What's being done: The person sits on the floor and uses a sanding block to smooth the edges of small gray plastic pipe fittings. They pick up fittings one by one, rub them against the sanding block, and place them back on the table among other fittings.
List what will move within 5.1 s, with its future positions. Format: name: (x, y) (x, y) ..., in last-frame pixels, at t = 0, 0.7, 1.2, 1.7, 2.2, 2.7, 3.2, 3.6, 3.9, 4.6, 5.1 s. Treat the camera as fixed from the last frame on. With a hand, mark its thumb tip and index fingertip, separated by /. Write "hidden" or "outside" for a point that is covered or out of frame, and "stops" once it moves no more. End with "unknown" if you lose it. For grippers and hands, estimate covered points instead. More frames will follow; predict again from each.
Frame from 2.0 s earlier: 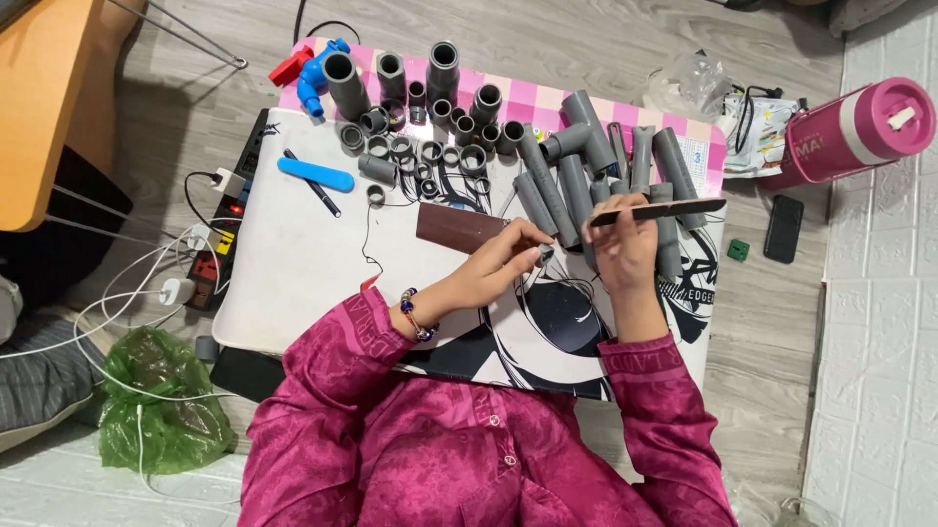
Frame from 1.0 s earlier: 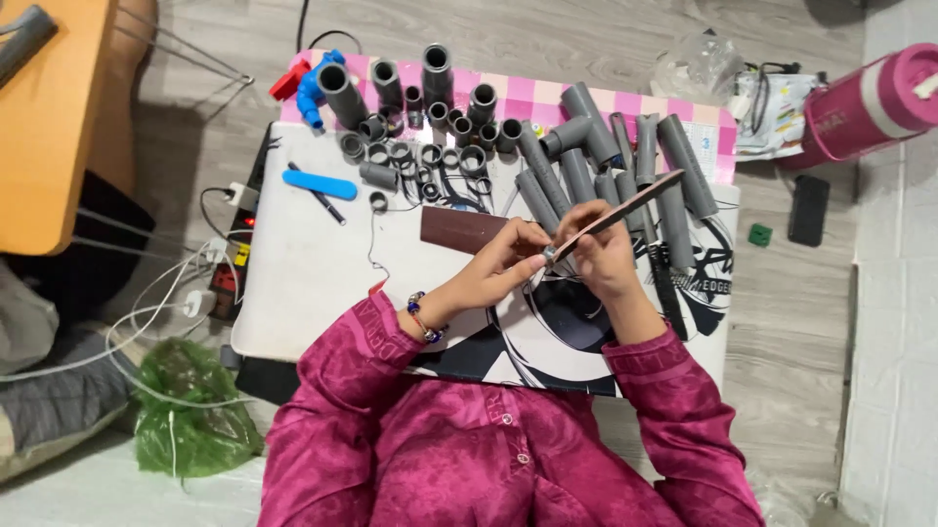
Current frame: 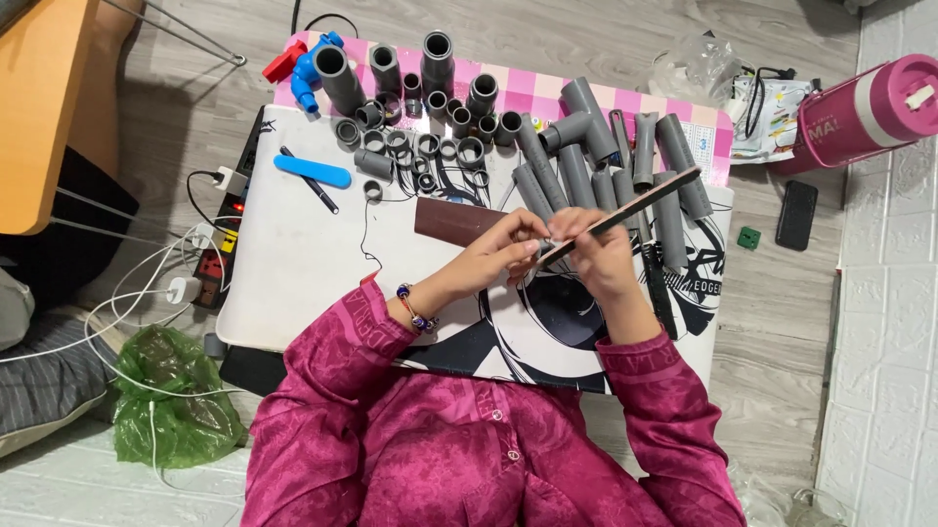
small gray pipe ring: (544, 247) (531, 248) (456, 233) (375, 216) (288, 199) (263, 197) (260, 189) (271, 181) hidden hidden hidden
long black sanding file: (619, 217) (589, 218) (593, 215) (643, 208) (639, 188) (645, 194) (788, 270) (765, 266) (684, 265) (526, 322) (844, 59)
left hand: (530, 243)/(544, 236) (532, 249)/(545, 249) (529, 248)/(543, 246) (446, 183)/(447, 172) (257, 206)/(281, 192) (235, 203)/(255, 188) (229, 199)/(257, 181) (242, 195)/(264, 172) (391, 180)/(393, 178) outside (594, 216)/(577, 207)
right hand: (577, 234)/(575, 234) (556, 249)/(548, 252) (556, 238)/(550, 242) (628, 204)/(600, 213) (626, 200)/(603, 211) (653, 202)/(621, 223) (794, 279)/(775, 290) (776, 275)/(743, 294) (679, 274)/(649, 303) (489, 344)/(505, 350) (749, 59)/(731, 128)

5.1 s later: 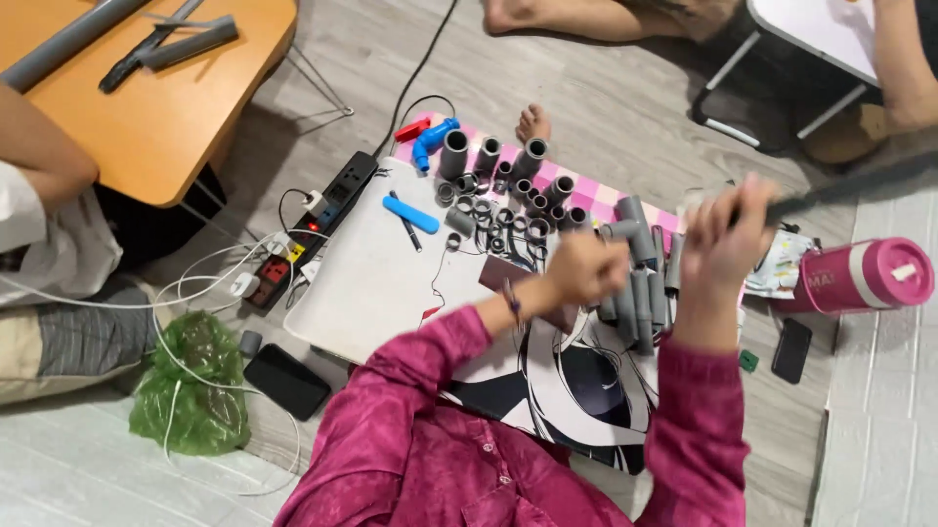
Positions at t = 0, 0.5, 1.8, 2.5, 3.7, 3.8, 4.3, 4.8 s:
small gray pipe ring: hidden hidden (375, 307) (327, 301) (417, 307) (434, 306) (510, 287) (524, 272)
long black sanding file: (835, 190) (758, 133) (866, 475) (785, 507) (826, 319) (821, 316) (805, 252) (642, 283)
pink checkered lap table with mat: (513, 285) (513, 285) (513, 285) (557, 298) stops
left hand: (629, 275)/(614, 267) (676, 349)/(654, 358) (381, 290)/(375, 317) (319, 281)/(338, 291) (431, 276)/(414, 316) (450, 277)/(433, 311) (525, 266)/(512, 294) (518, 246)/(530, 268)
right hand: (767, 178)/(749, 225) (737, 129)/(735, 148) (852, 478)/(811, 425) (750, 497)/(736, 462) (809, 344)/(804, 361) (810, 343)/(806, 364) (764, 306)/(748, 311) (594, 332)/(582, 332)

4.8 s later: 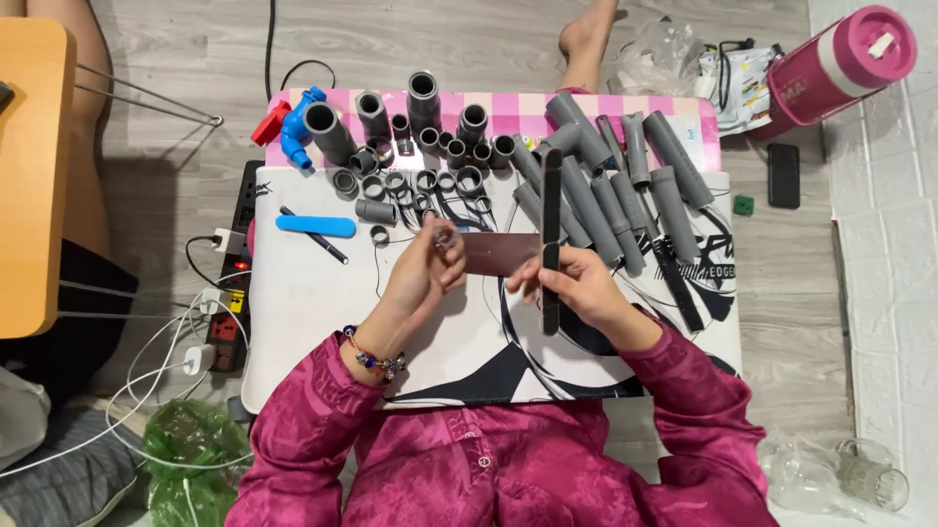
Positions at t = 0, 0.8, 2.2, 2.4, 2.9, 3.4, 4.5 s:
small gray pipe ring: (443, 237) (511, 289) (478, 246) (485, 253) (473, 242) (485, 250) (508, 253)
long black sanding file: (551, 242) (570, 267) (578, 218) stops
left hand: (423, 211)/(447, 230) (503, 297)/(506, 282) (485, 257)/(478, 233) (487, 266)/(489, 244) (471, 252)/(461, 245) (459, 246)/(449, 247) (459, 249)/(451, 246)
right hand: (540, 273)/(528, 277) (542, 287)/(539, 279) (578, 236)/(549, 236) (530, 258)/(516, 261) (491, 273)/(471, 251) (484, 260)/(480, 251) (510, 253)/(513, 260)

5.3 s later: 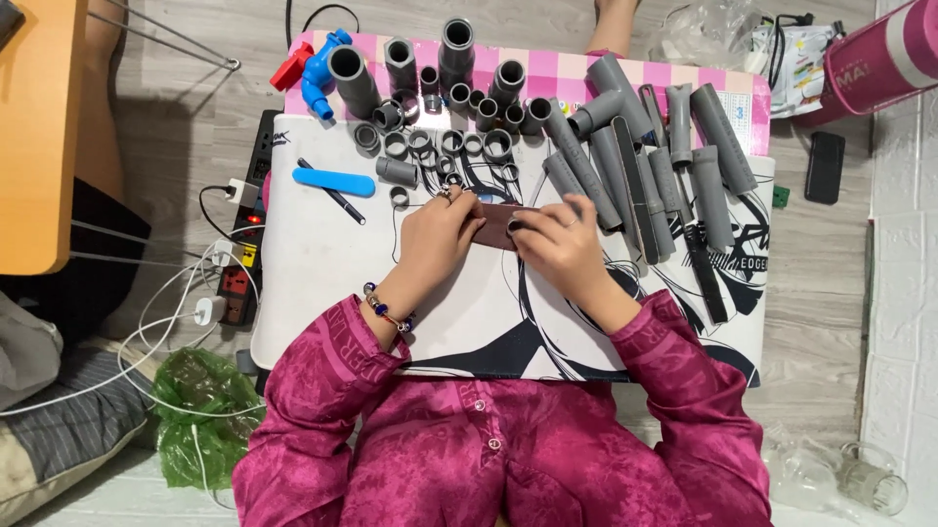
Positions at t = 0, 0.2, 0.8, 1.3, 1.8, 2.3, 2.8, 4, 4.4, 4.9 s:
small gray pipe ring: (514, 227) (538, 222) (522, 233) (520, 227) (516, 232) (526, 225) (523, 223) (522, 234) (525, 233) (508, 231)
right hand: (517, 230)/(516, 234) (539, 224)/(540, 229) (524, 236)/(527, 240) (523, 224)/(517, 216) (516, 230)/(514, 227) (523, 223)/(522, 219) (520, 219)/(515, 222) (521, 237)/(522, 236) (521, 235)/(524, 235) (504, 234)/(504, 234)

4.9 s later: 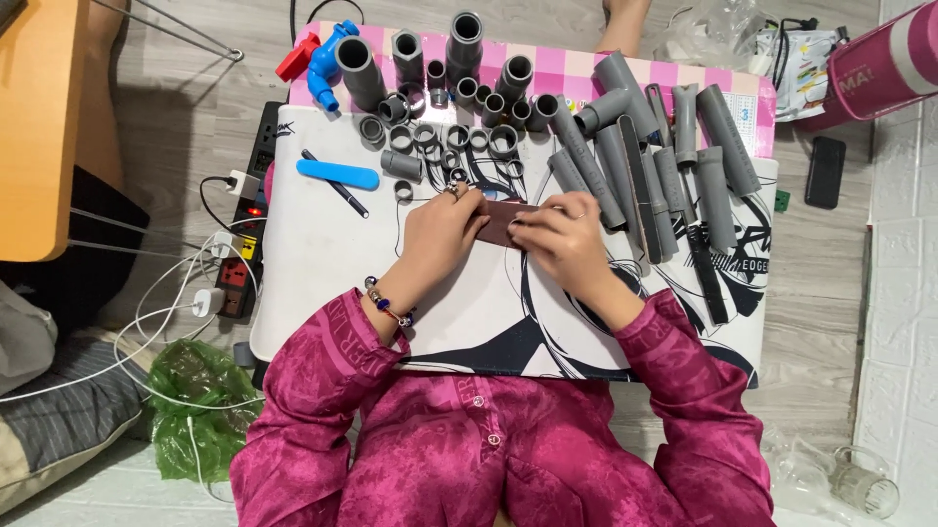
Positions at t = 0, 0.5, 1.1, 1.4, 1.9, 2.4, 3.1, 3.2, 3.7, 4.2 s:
small gray pipe ring: (516, 228) (533, 230) (520, 238) (531, 228) (540, 222) (525, 225) (549, 231) (546, 232) (541, 229) (538, 234)
brown sandpaper block: (501, 224) (506, 225) (504, 227) (513, 229) (519, 227) (514, 228) (531, 225) (528, 224) (519, 225) (519, 225)
left hand: (485, 216)/(478, 214) (485, 217)/(478, 213) (484, 215)/(476, 213) (491, 217)/(486, 216) (509, 246)/(492, 223) (511, 245)/(493, 225) (536, 244)/(512, 212) (544, 251)/(532, 211) (536, 237)/(531, 217) (532, 234)/(526, 225)
right hand: (512, 232)/(512, 232) (535, 234)/(535, 234) (518, 239)/(518, 241) (525, 233)/(529, 231) (536, 225)/(544, 227) (516, 226)/(529, 227) (562, 218)/(557, 236) (558, 221)/(555, 238) (536, 243)/(540, 228) (539, 236)/(538, 218)

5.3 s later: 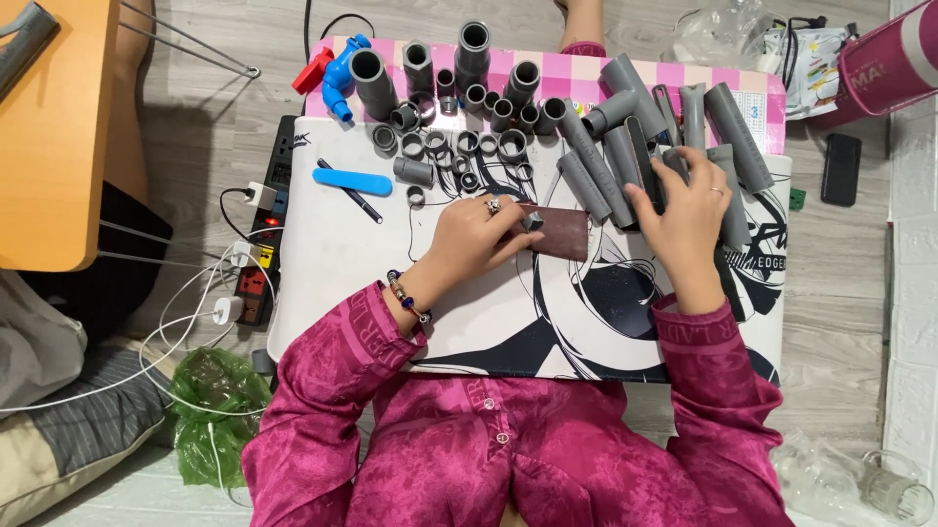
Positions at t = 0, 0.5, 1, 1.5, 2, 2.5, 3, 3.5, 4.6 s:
small gray pipe ring: (533, 221) (537, 220) (539, 231) (546, 238) (550, 238) (546, 238) (549, 242) (544, 238) (552, 238)
long black sanding file: (646, 176) (622, 192) (583, 254) (600, 239) (582, 245) (657, 200) (598, 244) (679, 192) (603, 257)
left hand: (537, 234)/(516, 221) (538, 235)/(528, 210) (531, 232)/(535, 215) (537, 239)/(544, 221) (537, 241)/(545, 226) (534, 236)/(542, 223) (540, 241)/(544, 226) (535, 238)/(541, 221) (544, 250)/(541, 242)
right hand: (625, 184)/(653, 163) (611, 196)/(622, 179) (570, 259)/(572, 243) (578, 244)/(593, 230) (555, 250)/(573, 238) (652, 185)/(650, 205) (563, 257)/(588, 238) (658, 188)/(664, 187) (566, 286)/(588, 243)

